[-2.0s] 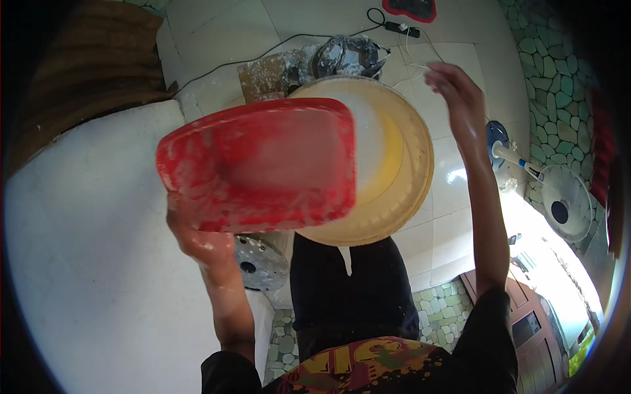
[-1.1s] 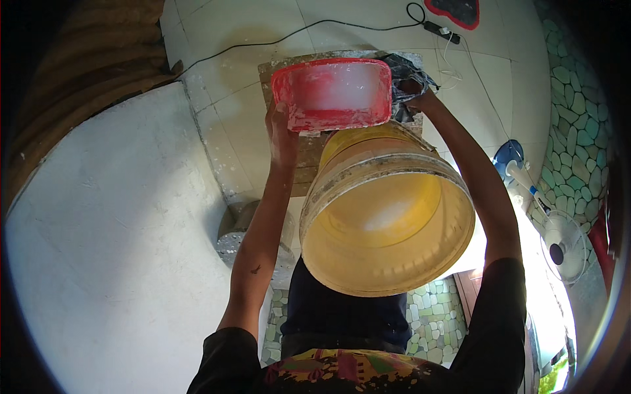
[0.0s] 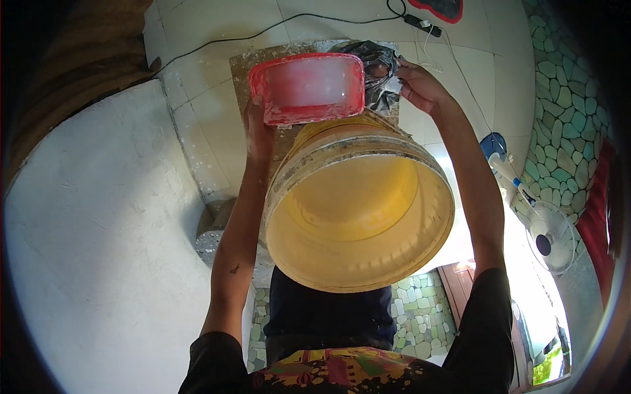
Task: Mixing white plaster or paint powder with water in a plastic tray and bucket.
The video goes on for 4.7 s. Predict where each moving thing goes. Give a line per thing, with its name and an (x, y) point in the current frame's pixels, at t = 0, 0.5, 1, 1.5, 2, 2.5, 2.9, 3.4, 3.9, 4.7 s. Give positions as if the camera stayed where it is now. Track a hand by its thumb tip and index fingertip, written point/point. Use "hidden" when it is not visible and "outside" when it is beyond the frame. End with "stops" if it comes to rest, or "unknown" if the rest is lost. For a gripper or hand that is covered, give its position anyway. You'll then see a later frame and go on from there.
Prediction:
red plastic tray: (308, 89) (321, 86) (314, 80) (307, 77) (304, 79) (301, 79) (300, 82) (281, 86) (286, 86) (316, 82)
black plastic bag of powder: (379, 74) (368, 68) (368, 68) (368, 68) (368, 68) (375, 72) (375, 69) (355, 73) (364, 75) (388, 102)
left hand: (253, 97)/(268, 79) (268, 91)/(281, 83) (268, 86)/(284, 80) (268, 81)/(285, 79) (247, 87)/(263, 74) (247, 86)/(264, 73) (246, 90)/(263, 77) (230, 100)/(245, 84) (235, 99)/(251, 83) (265, 86)/(278, 75)
right hand: (390, 69)/(381, 61) (407, 79)/(393, 63) (338, 81)/(319, 63) (334, 84)/(308, 62) (427, 65)/(422, 51) (374, 78)/(368, 69) (384, 96)/(384, 85) (357, 85)/(359, 79) (345, 86)/(344, 68) (401, 72)/(390, 60)

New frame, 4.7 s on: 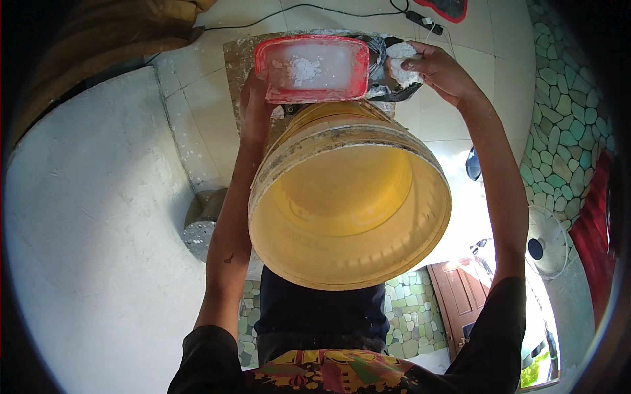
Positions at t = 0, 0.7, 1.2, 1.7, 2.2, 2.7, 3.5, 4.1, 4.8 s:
red plastic tray: (313, 69) (321, 63) (312, 62) (315, 58) (291, 61) (302, 64) (306, 63) (297, 83) (303, 73)
black plastic bag of powder: (383, 71) (383, 71) (383, 71) (383, 71) (369, 65) (382, 59) hidden hidden (363, 70)
left hand: (258, 71)/(273, 61) (273, 63)/(286, 61) (264, 65)/(273, 63) (263, 60)/(280, 58) (236, 72)/(255, 61) (247, 71)/(264, 62) (253, 70)/(267, 59) (265, 72)/(281, 63) (252, 91)/(264, 80)
right hand: (401, 64)/(391, 51) (369, 65)/(352, 42) (345, 64)/(327, 41) (361, 47)/(357, 24) (377, 74)/(385, 67) (371, 77)/(374, 72) (350, 71)/(342, 46) (299, 75)/(292, 54) (412, 53)/(406, 11)

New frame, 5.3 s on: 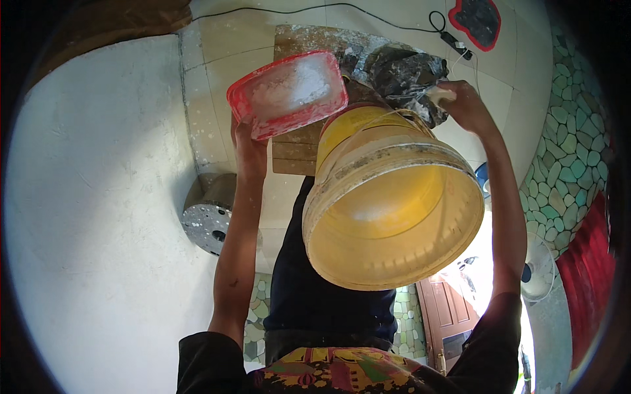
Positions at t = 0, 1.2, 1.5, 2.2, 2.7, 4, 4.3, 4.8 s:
red plastic tray: (289, 94) (374, 84) (370, 81) (357, 81) (345, 72) (327, 81) (327, 83) (318, 82)
black plastic bag of powder: (406, 79) (421, 54) (421, 54) (421, 54) (421, 54) (404, 71) stops
left hand: (246, 115)/(248, 94) (331, 83)/(329, 67) (337, 81)/(334, 68) (318, 89)/(312, 71) (300, 82)/(303, 69) (283, 94)/(285, 77) (283, 95)/(286, 81) (272, 97)/(276, 80)
right hand: (443, 102)/(440, 89) (459, 94)/(447, 70) (398, 93)/(392, 68) (400, 97)/(378, 77) (487, 96)/(497, 68) (413, 84)/(411, 77) (413, 86)/(414, 83) (420, 85)/(422, 83)

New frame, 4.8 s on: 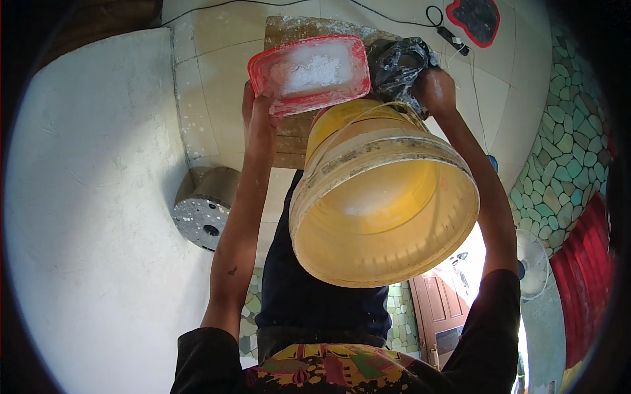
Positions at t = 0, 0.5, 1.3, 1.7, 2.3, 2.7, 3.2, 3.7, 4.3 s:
red plastic tray: (311, 74) (297, 69) (290, 69) (241, 83) (236, 119) (233, 264) (259, 344) (247, 340) (248, 337)
plaster-stained red scraper: (284, 79) (284, 79) (284, 79) (284, 79) (290, 79) outside outside outside outside
left hand: (262, 89)/(267, 71) (250, 89)/(255, 72) (242, 91)/(252, 73) (205, 117)/(212, 94) (204, 160)/(209, 134) (198, 290)/(194, 258) (248, 356)/(239, 336) (243, 349)/(237, 333) (239, 344)/(232, 329)
right hand: (417, 79)/(418, 77) (417, 91)/(412, 75) (424, 86)/(422, 81) (396, 42)/(383, 32) (317, 72)/(309, 63) (362, 260)/(316, 163) (431, 369)/(444, 350) outside/(331, 390) (320, 386)/(314, 378)

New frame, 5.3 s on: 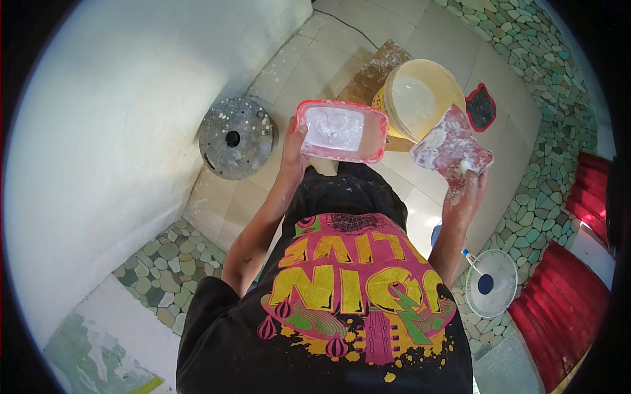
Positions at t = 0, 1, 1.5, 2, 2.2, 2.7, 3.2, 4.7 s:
red plastic tray: (341, 130) (367, 117) (371, 122) (370, 114) (369, 110) (380, 114) (390, 117) (388, 109)
plaster-stained red scraper: (452, 150) (469, 140) (465, 138) (467, 137) (467, 136) (472, 116) (389, 123) (394, 101)
left hand: (301, 123)/(311, 110) (328, 108)/(339, 99) (326, 111)/(336, 99) unknown
right hand: (469, 168)/(475, 150) (481, 161)/(483, 145) (477, 158)/(481, 142) (479, 157)/(482, 140) (480, 153)/(482, 138) (486, 146)/(490, 122) (399, 143)/(390, 128) (396, 114)/(389, 99)

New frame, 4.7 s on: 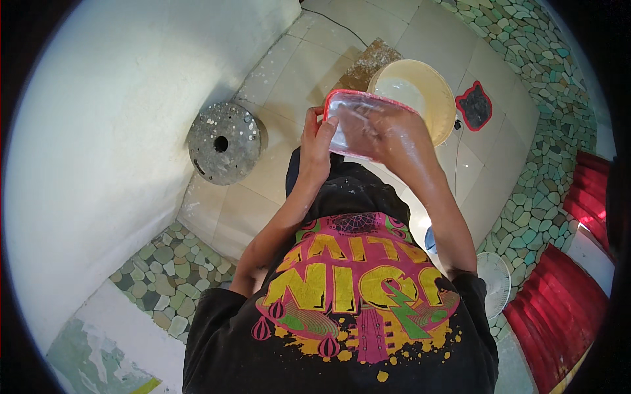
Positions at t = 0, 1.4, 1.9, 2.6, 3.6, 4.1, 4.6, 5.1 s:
plaster-stained red scraper: (361, 119) (365, 120) (362, 123) (353, 133) (375, 110) (374, 116) (364, 126) (365, 117)
left hand: (326, 117)/(334, 114) (326, 113)/(335, 111) (329, 112)/(336, 110) (328, 116)/(334, 113) (333, 110)/(336, 107) (339, 112)/(339, 107) (341, 118)/(341, 111) (334, 118)/(339, 113)
right hand: (369, 129)/(363, 112) (372, 132)/(371, 121) (368, 136)/(364, 123) (366, 143)/(358, 127) (382, 123)/(385, 114) (378, 129)/(380, 122) (376, 142)/(368, 131) (384, 133)/(376, 115)

